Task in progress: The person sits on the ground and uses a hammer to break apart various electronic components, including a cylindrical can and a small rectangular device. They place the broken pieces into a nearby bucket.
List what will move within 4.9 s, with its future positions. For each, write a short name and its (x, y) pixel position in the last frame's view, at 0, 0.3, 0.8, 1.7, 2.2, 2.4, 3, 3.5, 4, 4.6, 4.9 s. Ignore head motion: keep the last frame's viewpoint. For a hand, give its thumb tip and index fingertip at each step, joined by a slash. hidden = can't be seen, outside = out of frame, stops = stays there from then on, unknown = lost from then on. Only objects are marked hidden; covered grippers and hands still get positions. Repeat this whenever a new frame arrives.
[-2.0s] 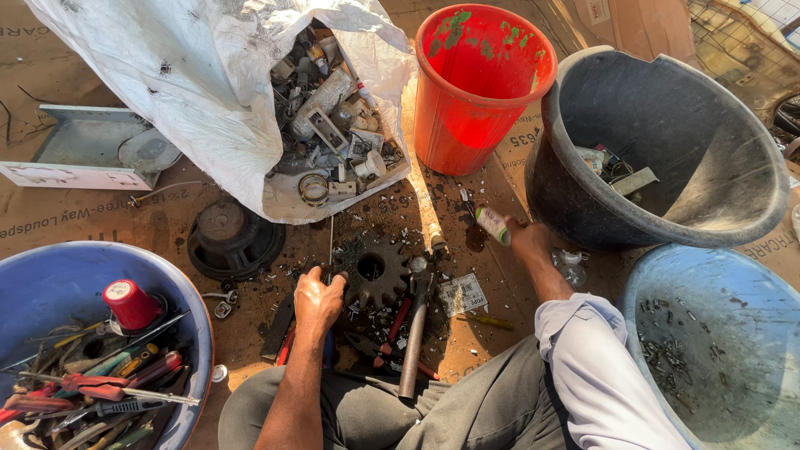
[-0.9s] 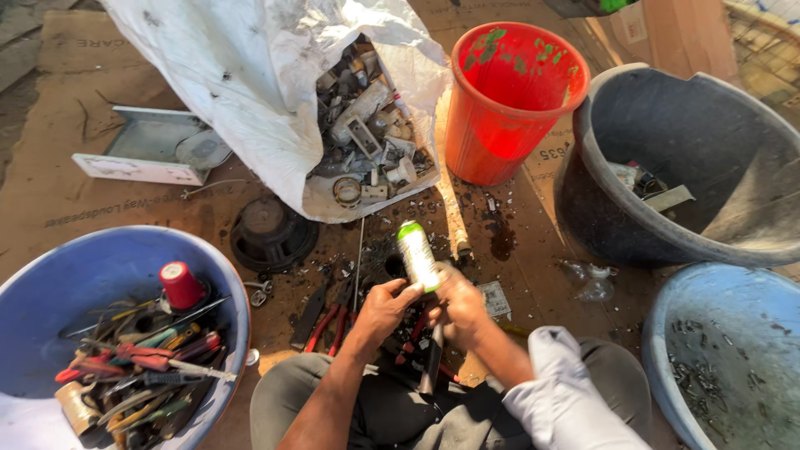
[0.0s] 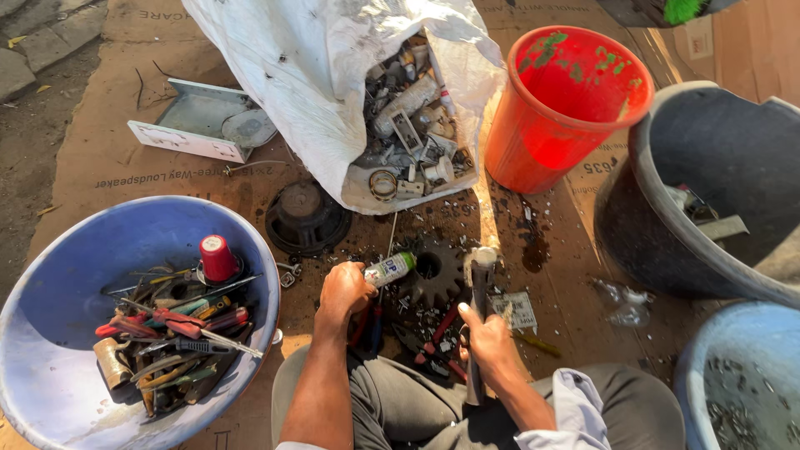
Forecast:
metal hammer: (479, 310) (434, 288) (449, 278) (482, 279) (452, 269) (506, 310) (471, 256) (432, 272) (438, 277) (451, 277) (469, 278)
left hand: (373, 291)/(365, 269) (371, 285)/(366, 271) (370, 290)/(366, 278) (376, 290)/(368, 274) (378, 286)/(368, 275) (379, 287)/(369, 277) (374, 272)/(370, 269) (378, 278)/(372, 272) (372, 276)/(373, 276) (379, 285)/(376, 280) (382, 293)/(378, 287)
right hand: (464, 305)/(467, 333) (430, 298)/(443, 309) (438, 289)/(447, 290) (459, 287)/(458, 295) (451, 293)/(459, 278) (473, 292)/(473, 289) (461, 282)/(466, 283) (437, 292)/(446, 294) (448, 288)/(462, 288) (449, 282)/(464, 284) (461, 293)/(455, 288)

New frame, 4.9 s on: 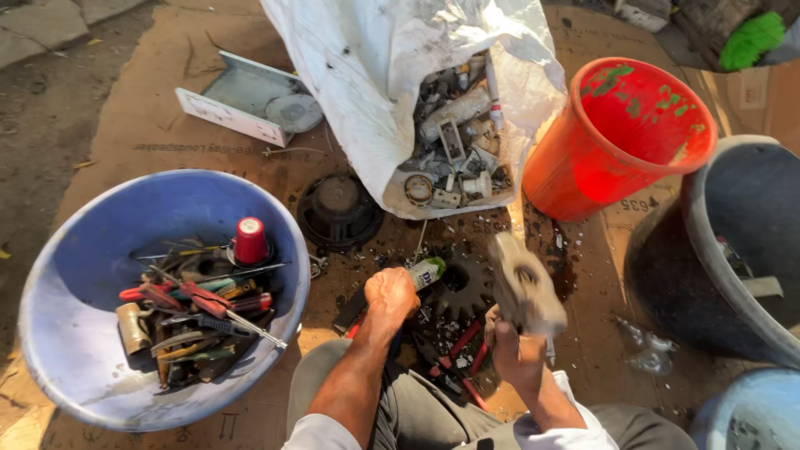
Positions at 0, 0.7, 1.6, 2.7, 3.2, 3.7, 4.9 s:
white and green can: (422, 273) (426, 265) (489, 291) hidden hidden hidden (766, 277)
metal hammer: (524, 309) (525, 310) (506, 359) stops
left hand: (407, 300)/(403, 293) (406, 289)/(408, 262) (502, 314)/(483, 296) (338, 246)/(320, 232) (418, 272)/(404, 250) (366, 273)/(357, 268) (321, 238)/(310, 228)
right hand: (500, 318)/(492, 310) (518, 309)/(504, 321) (486, 321)/(490, 298) (488, 229)/(486, 227) (401, 293)/(386, 261) (540, 357)/(548, 342) (498, 357)/(500, 337)

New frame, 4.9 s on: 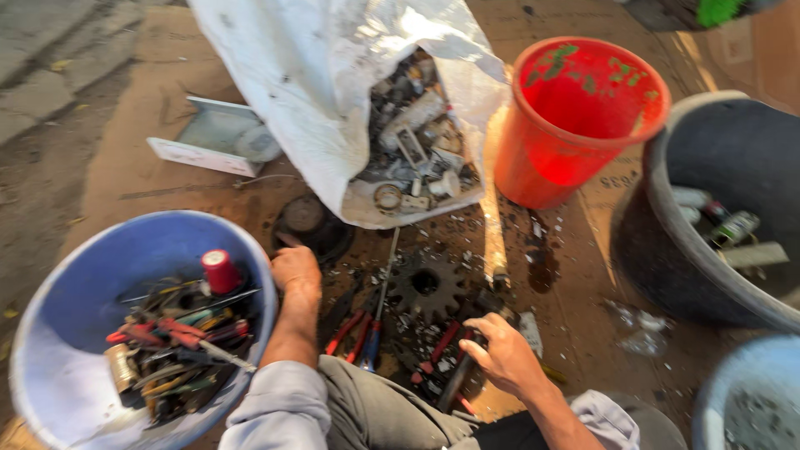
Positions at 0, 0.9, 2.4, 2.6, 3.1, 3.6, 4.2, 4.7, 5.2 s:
metal hammer: (469, 354) (464, 344) (447, 366) stops
cream cylindrical component casing: hidden hidden (442, 314) (447, 321) (437, 309) (451, 305) (447, 305) (448, 300) (435, 290)
left hand: (295, 253)/(284, 246) (391, 293)/(371, 277) (428, 295)/(426, 304) (431, 293)/(429, 305) (421, 281)/(427, 303) (433, 296)/(444, 293) (452, 316)/(439, 290) (442, 310)/(441, 294) (422, 299)/(430, 285)
right hand: (464, 345)/(466, 325) (485, 308)/(499, 294) (443, 317)/(446, 303) (451, 310)/(452, 307) (442, 326)/(445, 308) (448, 312)/(451, 287) (465, 307)/(454, 296) (468, 303)/(464, 291) (449, 310)/(433, 318)

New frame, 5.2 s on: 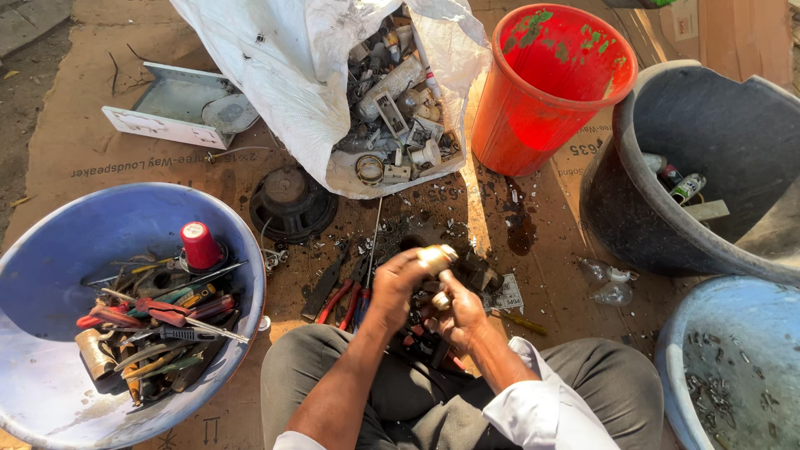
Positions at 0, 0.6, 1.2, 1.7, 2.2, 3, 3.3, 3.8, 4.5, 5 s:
metal hammer: (472, 285) (472, 285) (466, 309) (467, 250) (441, 256) (445, 256) (440, 252) (432, 268) (433, 268) (450, 258)
cream cylindrical component casing: (435, 257) (398, 264) (388, 254) (392, 253) (395, 257) (393, 260) (397, 254) (392, 263) (400, 258) (402, 261)
left hand: (423, 266)/(428, 254) (393, 271)/(385, 264) (386, 270)/(376, 262) (382, 270)/(380, 263) (383, 273)/(381, 264) (385, 275)/(381, 271) stops
right hand: (446, 278)/(431, 287) (562, 383)/(579, 366) (470, 299)/(491, 286) (457, 281)/(471, 261) (437, 281)/(450, 273) (440, 277)/(446, 267) (438, 274)/(447, 261) (434, 287)/(442, 273) (435, 287)/(441, 279) (444, 280)/(456, 266)

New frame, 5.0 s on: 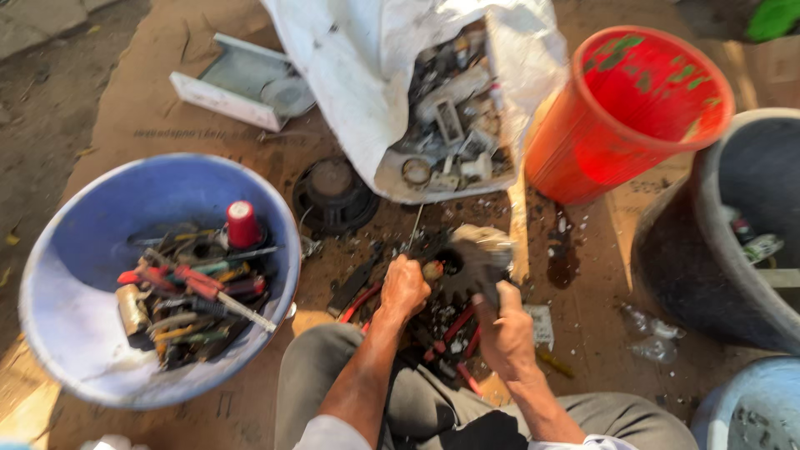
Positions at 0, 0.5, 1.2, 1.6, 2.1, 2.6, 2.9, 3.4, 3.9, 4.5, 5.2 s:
metal hammer: (488, 279) (499, 288) (488, 307) (489, 284) (489, 284) (489, 284) (489, 284) (489, 284) (489, 284) (491, 309) (469, 288)
cream cylindrical component casing: (431, 270) (426, 273) (441, 286) (455, 299) (453, 295) (451, 288) hidden hidden hidden hidden hidden
small copper-red component core: hidden (435, 269) (451, 285) (466, 299) (472, 302) (492, 291) (481, 303) (480, 303) (461, 297) (429, 273) (430, 273)
left hand: (414, 283)/(410, 276) (414, 286)/(410, 279) (436, 291)/(434, 267) (450, 308)/(456, 286) (455, 308)/(456, 284) (461, 301)/(464, 274) (611, 435)/(639, 406) (491, 303)/(483, 282) (452, 299)/(454, 290) (420, 272)/(418, 262) (414, 275)/(415, 275)
right hand: (476, 299)/(491, 287) (485, 306)/(497, 295) (468, 301)/(496, 277) (467, 300)/(467, 288) (472, 299)/(465, 292) (506, 290)/(497, 281) (493, 302)/(484, 295) (483, 310)/(481, 290) (471, 301)/(463, 281) (491, 301)/(500, 301) (469, 310)/(480, 274)

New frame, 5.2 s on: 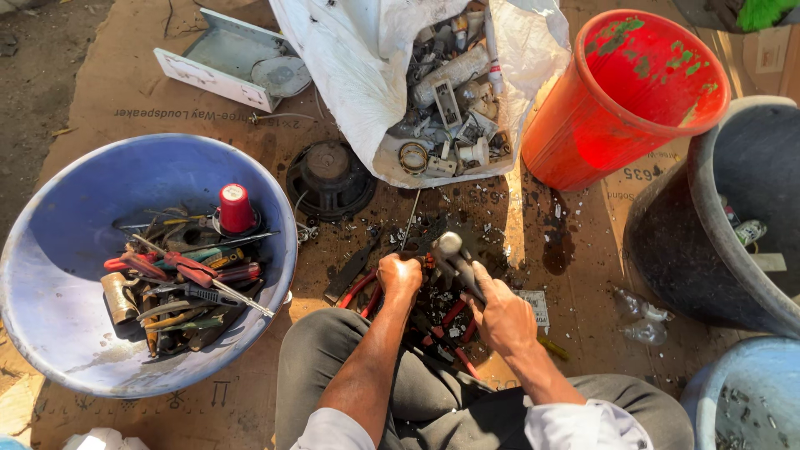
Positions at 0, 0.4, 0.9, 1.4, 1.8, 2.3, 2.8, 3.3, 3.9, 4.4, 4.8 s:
metal hammer: (468, 276) (461, 277) (462, 273) (465, 275) (466, 270) (480, 293) (482, 274) stops
small copper-red component core: (426, 261) (424, 262) (427, 261) (428, 257) (427, 255) (429, 258) (450, 288) (454, 290) (453, 288) (446, 293) (422, 265)
left hand: (411, 263)/(411, 263) (411, 261)/(408, 259) (414, 259)/(412, 260) (411, 259)/(410, 257) (411, 260)/(409, 260) (419, 255)/(418, 256) (437, 285)/(438, 283) (444, 282)/(442, 280) (444, 279)/(443, 279) (438, 287)/(441, 291) (416, 264)/(421, 262)
right hand: (467, 298)/(479, 262) (467, 305)/(473, 269) (465, 302)/(475, 268) (468, 301)/(476, 266) (465, 296)/(477, 264) (471, 299)/(477, 300) (451, 295)/(445, 289) (461, 290)/(449, 284) (459, 289)/(452, 286) (453, 294)/(454, 307) (466, 290)/(457, 282)

